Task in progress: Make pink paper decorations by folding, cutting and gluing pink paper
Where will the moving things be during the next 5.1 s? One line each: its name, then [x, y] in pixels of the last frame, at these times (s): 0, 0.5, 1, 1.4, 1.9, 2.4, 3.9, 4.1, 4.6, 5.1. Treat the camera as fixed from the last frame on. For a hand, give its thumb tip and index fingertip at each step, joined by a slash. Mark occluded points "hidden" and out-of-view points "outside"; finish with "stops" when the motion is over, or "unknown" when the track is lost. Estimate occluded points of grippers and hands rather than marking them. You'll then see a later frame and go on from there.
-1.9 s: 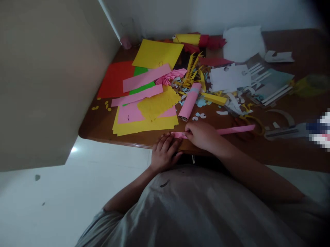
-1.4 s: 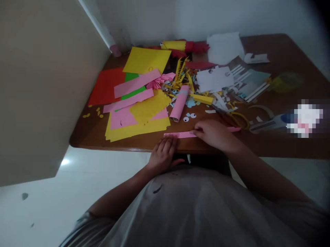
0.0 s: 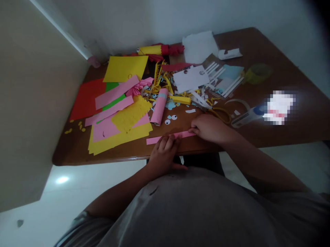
long folded pink paper strip: [184, 134] [180, 136] [178, 137] [176, 137] [178, 137] [177, 137] [158, 149] [164, 146] [162, 151] [170, 150]
scissors with orange and yellow handles: [215, 111] [215, 111] [215, 111] [215, 111] [215, 111] [215, 111] [207, 114] [213, 115] [207, 174] [201, 180]
left hand: [187, 170]/[180, 137] [183, 166]/[182, 136] [191, 172]/[186, 138] [195, 176]/[192, 139] [198, 172]/[192, 143] [200, 172]/[197, 142] [183, 151]/[190, 157] [185, 159]/[185, 160] [175, 160]/[177, 165] [180, 160]/[182, 169]
right hand: [191, 130]/[196, 132] [197, 133]/[200, 135] [197, 131]/[205, 136] [207, 130]/[209, 134] [198, 155]/[191, 143] [197, 156]/[195, 138] [211, 121]/[215, 118] [210, 125]/[214, 121] [218, 192]/[204, 179] [207, 203]/[199, 185]

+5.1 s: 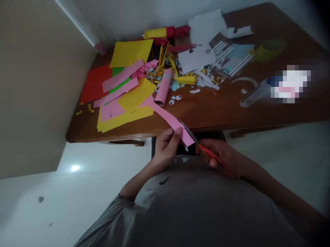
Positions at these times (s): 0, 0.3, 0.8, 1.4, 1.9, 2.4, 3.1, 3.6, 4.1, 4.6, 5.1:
long folded pink paper strip: [172, 121] [172, 121] [172, 122] [172, 123] [172, 123] [168, 125] [176, 123] [181, 122] [185, 133] [151, 130] [173, 109]
scissors with orange and yellow handles: [202, 148] [200, 147] [199, 148] [199, 149] [199, 149] [215, 101] stops
left hand: [182, 129]/[183, 140] [181, 129]/[182, 141] [182, 130]/[182, 142] [183, 130]/[182, 142] [182, 130]/[182, 142] [185, 131]/[185, 130] [190, 129]/[189, 129] [192, 140]/[177, 141] [188, 136]/[188, 137] [193, 139]/[193, 141] [177, 111]/[169, 119]
right hand: [206, 164]/[200, 157] [202, 161]/[199, 158] [201, 160]/[202, 161] [200, 161]/[201, 160] [199, 155]/[202, 159] [211, 109]/[218, 108] [213, 105]/[213, 98] [202, 128]/[208, 136] [200, 135]/[198, 130] [199, 137]/[199, 140] [194, 105]/[191, 101]

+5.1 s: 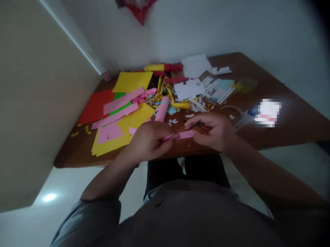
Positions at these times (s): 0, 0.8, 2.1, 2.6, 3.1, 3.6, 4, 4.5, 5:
long folded pink paper strip: [173, 137] [168, 123] [160, 121] [163, 116] [166, 121] [167, 117] [170, 116] [169, 116] [173, 119]
left hand: [177, 139]/[169, 146] [169, 122]/[169, 124] [169, 120]/[168, 120] [165, 116]/[165, 116] [169, 120]/[170, 119] [167, 118]/[167, 119] [167, 119]/[167, 119] [165, 119]/[165, 118] [169, 121]/[169, 121]
right hand: [192, 133]/[189, 130] [178, 122]/[177, 122] [177, 118]/[174, 120] [182, 108]/[179, 112] [176, 119]/[173, 119] [179, 113]/[177, 116] [181, 111]/[179, 113] [185, 108]/[182, 104] unknown

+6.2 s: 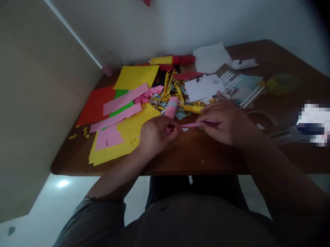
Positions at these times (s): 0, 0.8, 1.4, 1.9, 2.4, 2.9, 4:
long folded pink paper strip: [190, 125] [192, 122] [183, 131] [184, 126] [176, 118] [168, 109] [133, 92]
left hand: [176, 129]/[176, 129] [182, 120]/[182, 126] [190, 136]/[188, 133] [181, 127]/[180, 127] [169, 117]/[167, 118] [149, 101]/[147, 107] [95, 89]/[105, 99]
right hand: [202, 124]/[199, 128] [199, 120]/[199, 119] [193, 131]/[192, 134] [195, 129]/[194, 130] [200, 125]/[198, 126] [203, 120]/[203, 121] [217, 102]/[214, 100]

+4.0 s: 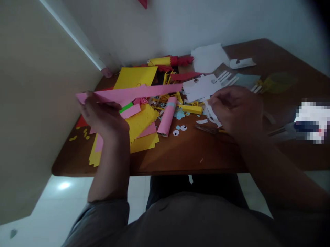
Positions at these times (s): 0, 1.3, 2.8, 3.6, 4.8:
long folded pink paper strip: [131, 93] [181, 128] [182, 120] [174, 136] [194, 161]
left hand: [94, 91]/[104, 100] [179, 129]/[178, 130] [181, 125]/[178, 123] [169, 117]/[179, 128] [192, 149]/[186, 147]
right hand: [214, 102]/[211, 100] [192, 129]/[187, 132] [189, 128]/[182, 119] [179, 148]/[183, 140] [184, 139]/[199, 144]

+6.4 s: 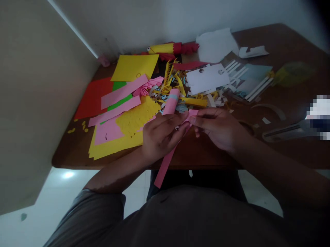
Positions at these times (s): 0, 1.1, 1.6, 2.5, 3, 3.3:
long folded pink paper strip: [170, 154] [196, 157] [215, 159] [217, 166] stops
left hand: [186, 128]/[190, 116] [195, 130]/[189, 131] [201, 144]/[197, 133] [201, 140]/[198, 126] stops
right hand: [189, 119]/[193, 121] [196, 117]/[201, 116] [201, 126]/[206, 131] [207, 121]/[209, 123] [206, 122]/[207, 121] [207, 123]/[207, 120]

